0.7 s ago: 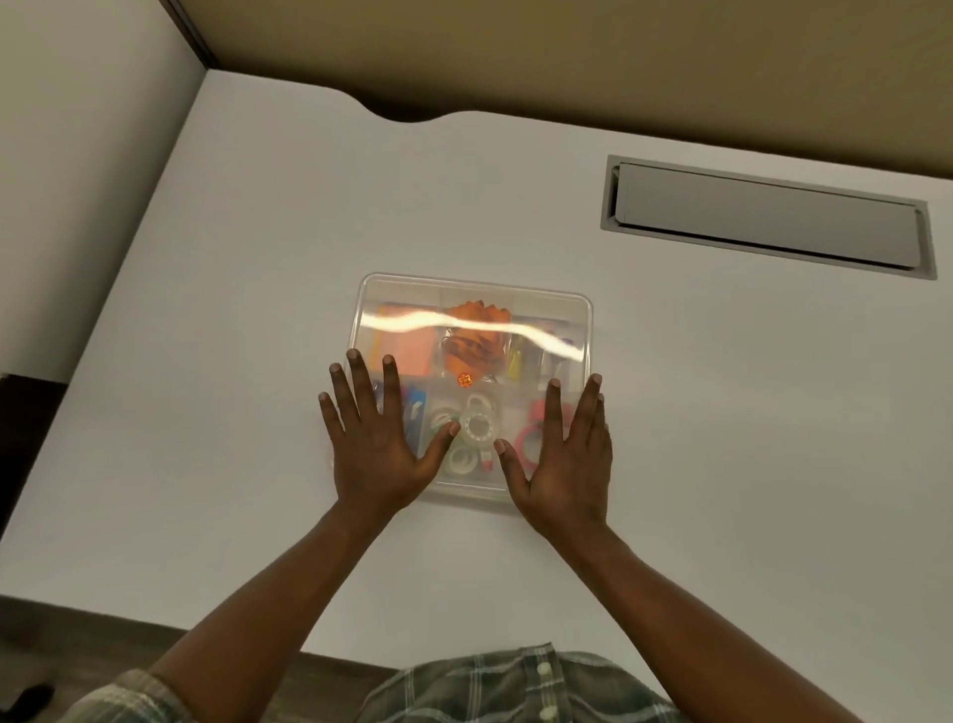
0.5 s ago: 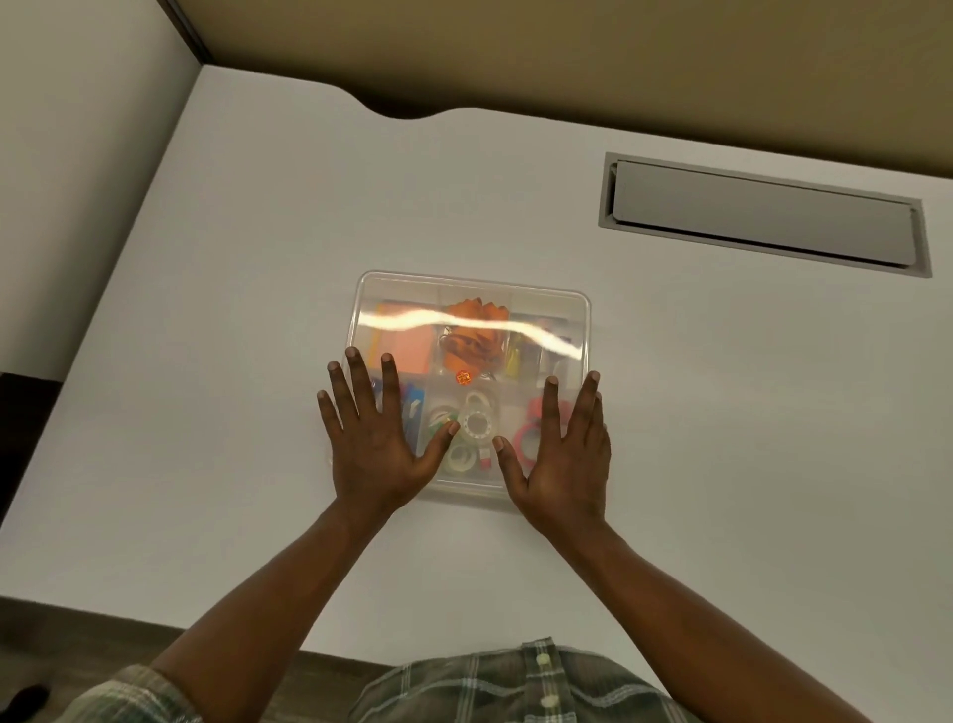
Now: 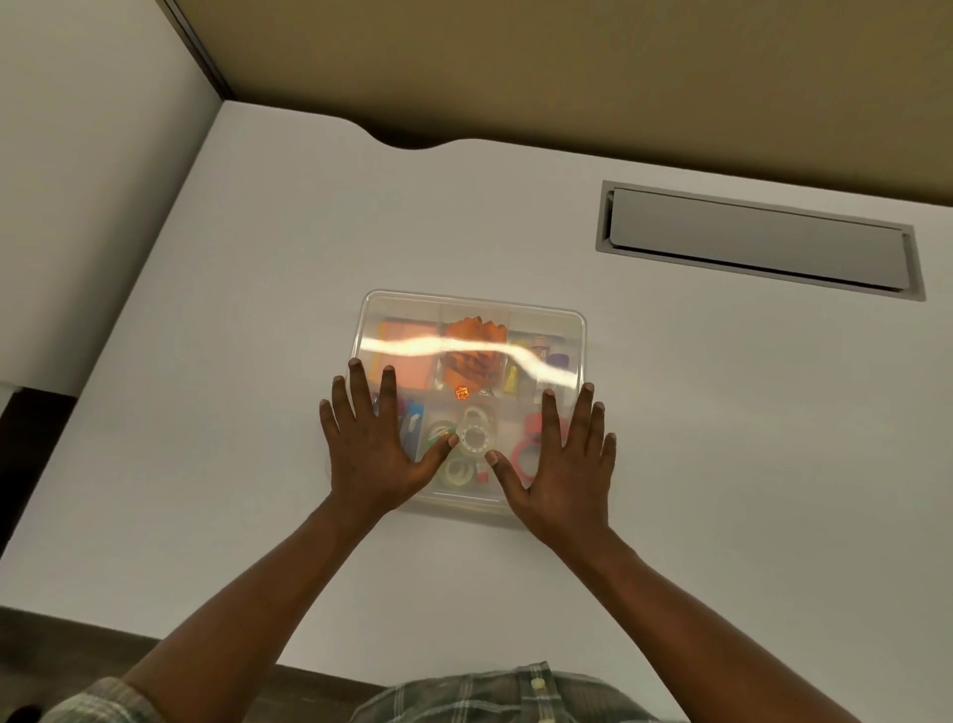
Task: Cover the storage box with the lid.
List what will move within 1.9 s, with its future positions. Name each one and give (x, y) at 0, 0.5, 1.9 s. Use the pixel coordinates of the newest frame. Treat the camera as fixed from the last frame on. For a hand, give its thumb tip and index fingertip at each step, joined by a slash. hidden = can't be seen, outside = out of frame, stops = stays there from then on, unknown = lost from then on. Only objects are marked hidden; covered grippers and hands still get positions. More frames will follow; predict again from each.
clear plastic storage box with lid: (462, 402) (468, 397) (356, 390)
left hand: (446, 432)/(384, 366) (451, 356)/(401, 288) (395, 409)/(359, 359)
right hand: (498, 448)/(559, 387) (512, 416)/(568, 358) (457, 417)/(490, 354)

